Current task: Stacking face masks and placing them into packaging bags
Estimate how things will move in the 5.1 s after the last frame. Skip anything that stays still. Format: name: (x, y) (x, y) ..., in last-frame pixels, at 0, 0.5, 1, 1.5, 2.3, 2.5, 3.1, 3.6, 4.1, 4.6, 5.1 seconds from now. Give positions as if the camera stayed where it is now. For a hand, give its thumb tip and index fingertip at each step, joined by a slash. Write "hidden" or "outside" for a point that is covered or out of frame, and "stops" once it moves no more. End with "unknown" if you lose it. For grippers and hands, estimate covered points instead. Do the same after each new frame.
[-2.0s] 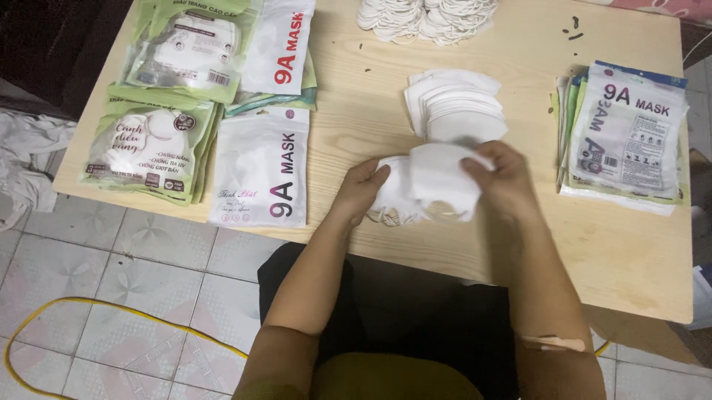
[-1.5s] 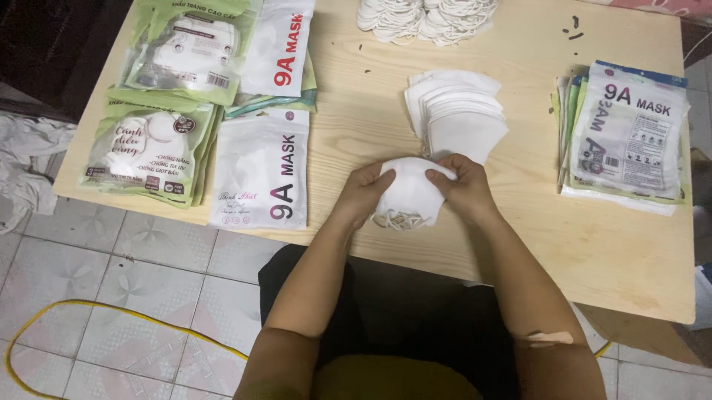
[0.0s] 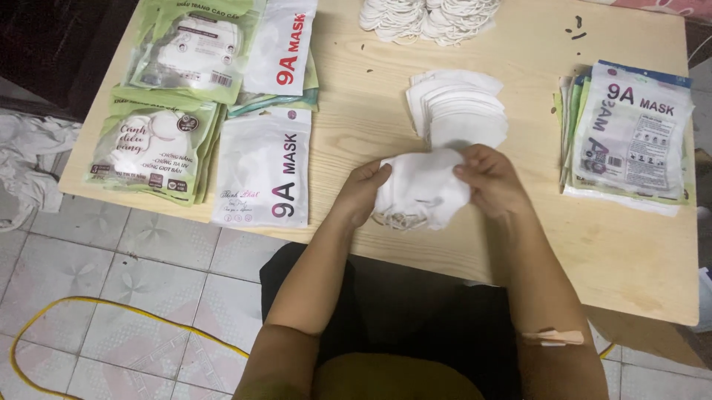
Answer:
stack of white face masks: (400, 194) (404, 195) (413, 197) (414, 195) (412, 194) (401, 193) (415, 190) (415, 192) (417, 194) (405, 193) (421, 194)
white face mask: hidden hidden (465, 135) (456, 138) (462, 139) (448, 169) (418, 188) hidden hidden hidden hidden
white face mask: hidden hidden hidden hidden hidden hidden (466, 129) (459, 141) (456, 146) (445, 171) (428, 192)
right hand: (446, 162)/(455, 149) (444, 164)/(447, 157) (436, 177)/(438, 170) (460, 152)/(481, 120) (488, 133)/(494, 129) (460, 153)/(468, 144) (454, 153)/(457, 140) (464, 157)/(487, 127) (478, 145)/(484, 132) (467, 152)/(471, 144) (463, 147)/(474, 131)

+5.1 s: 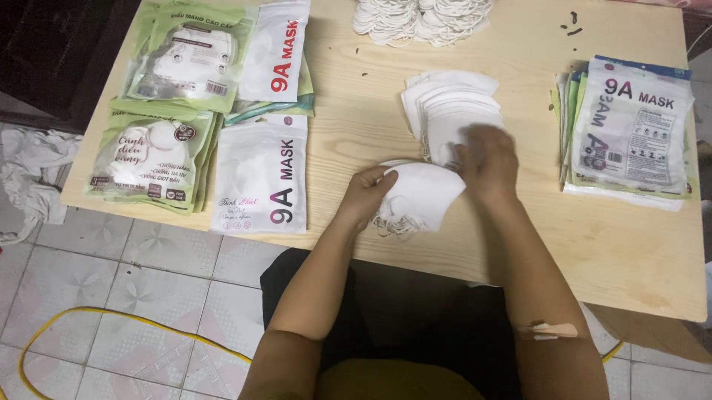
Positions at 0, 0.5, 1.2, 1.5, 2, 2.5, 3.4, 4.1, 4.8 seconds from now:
stack of white face masks: (417, 196) (414, 195) (406, 186) (396, 182) (401, 183) (403, 193) (379, 181) (370, 178) (406, 187)
white face mask: hidden (454, 137) (457, 135) (458, 133) (494, 120) (420, 170) hidden hidden hidden
left hand: (397, 172)/(402, 170) (390, 172)/(393, 166) (375, 156)/(383, 153) (360, 150)/(368, 149) (367, 155)/(375, 155) (384, 155)/(396, 145) (342, 147)/(347, 138) (325, 143)/(329, 130) (376, 166)/(384, 158)
right hand: (458, 147)/(468, 131) (458, 158)/(479, 124) (461, 155)/(472, 129) (468, 140)/(472, 134) (496, 131)/(511, 113) (423, 178)/(431, 152) (420, 170)/(414, 163) (396, 202)/(414, 167) (466, 152)/(489, 112)

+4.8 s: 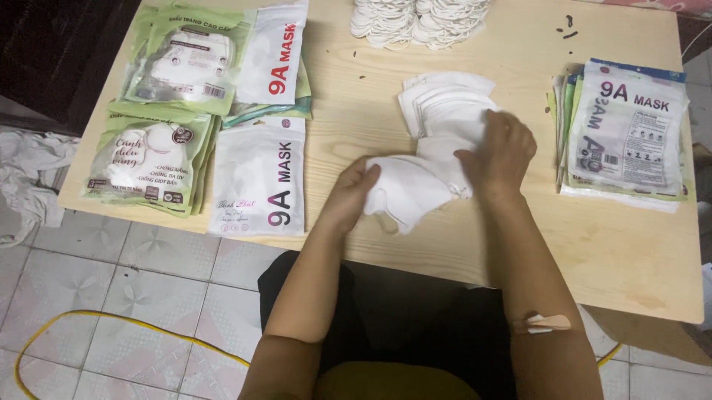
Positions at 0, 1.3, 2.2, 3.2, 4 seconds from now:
white face mask: (445, 156) (455, 168) (406, 189) hidden hidden
white face mask: hidden hidden (445, 159) (409, 194) hidden
white face mask: hidden hidden hidden (455, 153) (474, 147)
left hand: (375, 168)/(383, 160) (379, 168)/(388, 161) (382, 170)/(390, 161) (392, 172)/(396, 162) (381, 179)/(395, 170)
right hand: (464, 154)/(486, 114) (472, 149)/(479, 138) (459, 165)/(474, 143) (425, 176)/(429, 171) (503, 138)/(511, 136)

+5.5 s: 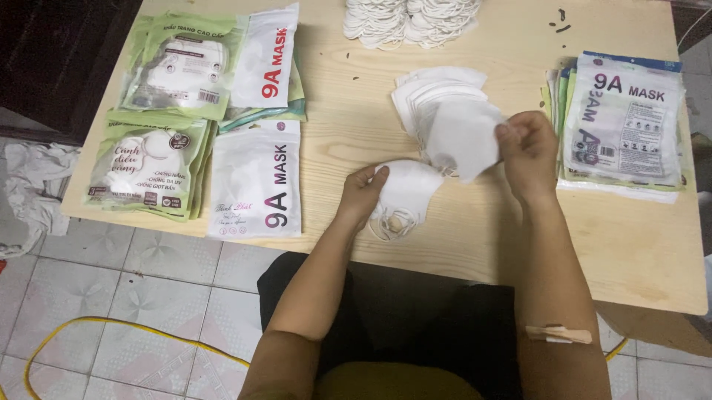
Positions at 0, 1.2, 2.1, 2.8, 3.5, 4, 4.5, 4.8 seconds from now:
white face mask: (464, 137) (415, 193) hidden hidden hidden hidden hidden hidden
white face mask: hidden (451, 133) (471, 139) (410, 183) hidden hidden hidden hidden
white face mask: hidden hidden hidden (451, 138) (451, 138) (444, 140) (463, 148) (411, 185)
left hand: (385, 167)/(391, 167) (395, 173)/(398, 169) (377, 165)/(388, 159) (383, 164)/(391, 159) (371, 164)/(378, 157) (374, 167)/(381, 161) (376, 165)/(384, 160) (382, 163)/(391, 159)
right hand: (498, 124)/(507, 121) (454, 142)/(481, 93) (499, 123)/(510, 115) (424, 166)/(431, 156) (444, 152)/(443, 139) (448, 156)/(468, 122) (483, 138)/(489, 128) (427, 172)/(428, 162)

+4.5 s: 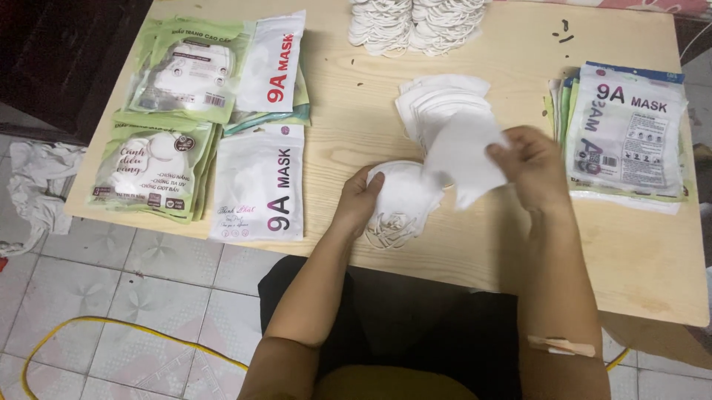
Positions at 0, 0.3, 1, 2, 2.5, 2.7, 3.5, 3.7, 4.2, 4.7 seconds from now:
stack of white face masks: (403, 198) (411, 197) (371, 174) (406, 196) (406, 197) (405, 197) (403, 195) (398, 197) (410, 198) (408, 198)
white face mask: (467, 157) (415, 192) hidden hidden hidden hidden hidden hidden hidden hidden
white face mask: hidden hidden (457, 143) (454, 148) (454, 147) (453, 149) (471, 145) (435, 190) (414, 195) hidden
left hand: (380, 172)/(388, 166) (386, 170)/(395, 166) (331, 152)/(336, 145) (384, 174)/(390, 167) (385, 175)/(392, 168) (384, 174)/(390, 168) (382, 174)/(387, 167) (386, 173)/(392, 167) stops
right hand: (488, 147)/(494, 137) (431, 179)/(432, 169) (410, 205)/(419, 175) (474, 155)/(483, 132) (473, 157)/(482, 123) (475, 154)/(483, 127) (500, 138)/(502, 133) (442, 171)/(442, 164) (465, 144)/(470, 136) (463, 154)/(484, 128)

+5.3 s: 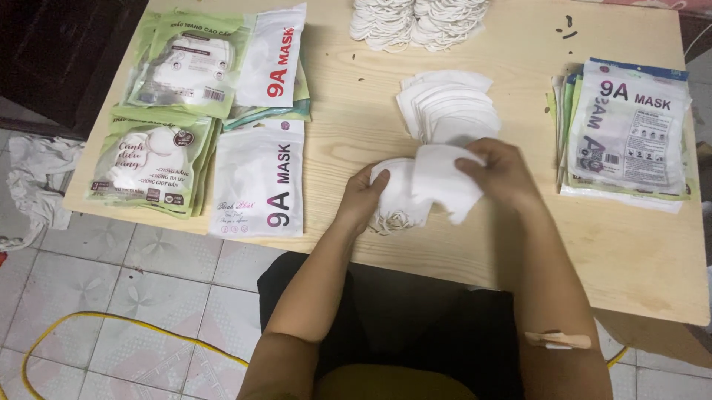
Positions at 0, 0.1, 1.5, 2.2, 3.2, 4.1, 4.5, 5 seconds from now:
stack of white face masks: (398, 193) (407, 194) (415, 191) (413, 196) (415, 195) (414, 193) (421, 200) (419, 200)
white face mask: (447, 179) (428, 186) hidden hidden hidden hidden hidden hidden
white face mask: hidden (463, 134) (466, 146) (421, 195) hidden hidden hidden hidden
white face mask: hidden hidden hidden (466, 137) (472, 142) (418, 189) hidden hidden
white face mask: hidden hidden hidden hidden hidden (462, 133) (455, 137) (455, 150)
left hand: (386, 170)/(391, 164) (387, 169)/(394, 163) (387, 181)/(401, 175) (398, 174)/(399, 173) (389, 176)/(396, 174) (392, 171)/(400, 168) (398, 178)/(405, 175) (396, 178)/(403, 177)
right hand: (456, 161)/(462, 150) (438, 168)/(443, 161) (492, 134)/(499, 130) (430, 176)/(430, 168) (491, 136)/(504, 129) (425, 175)/(432, 169) (461, 149)/(481, 112) (452, 153)/(468, 138)

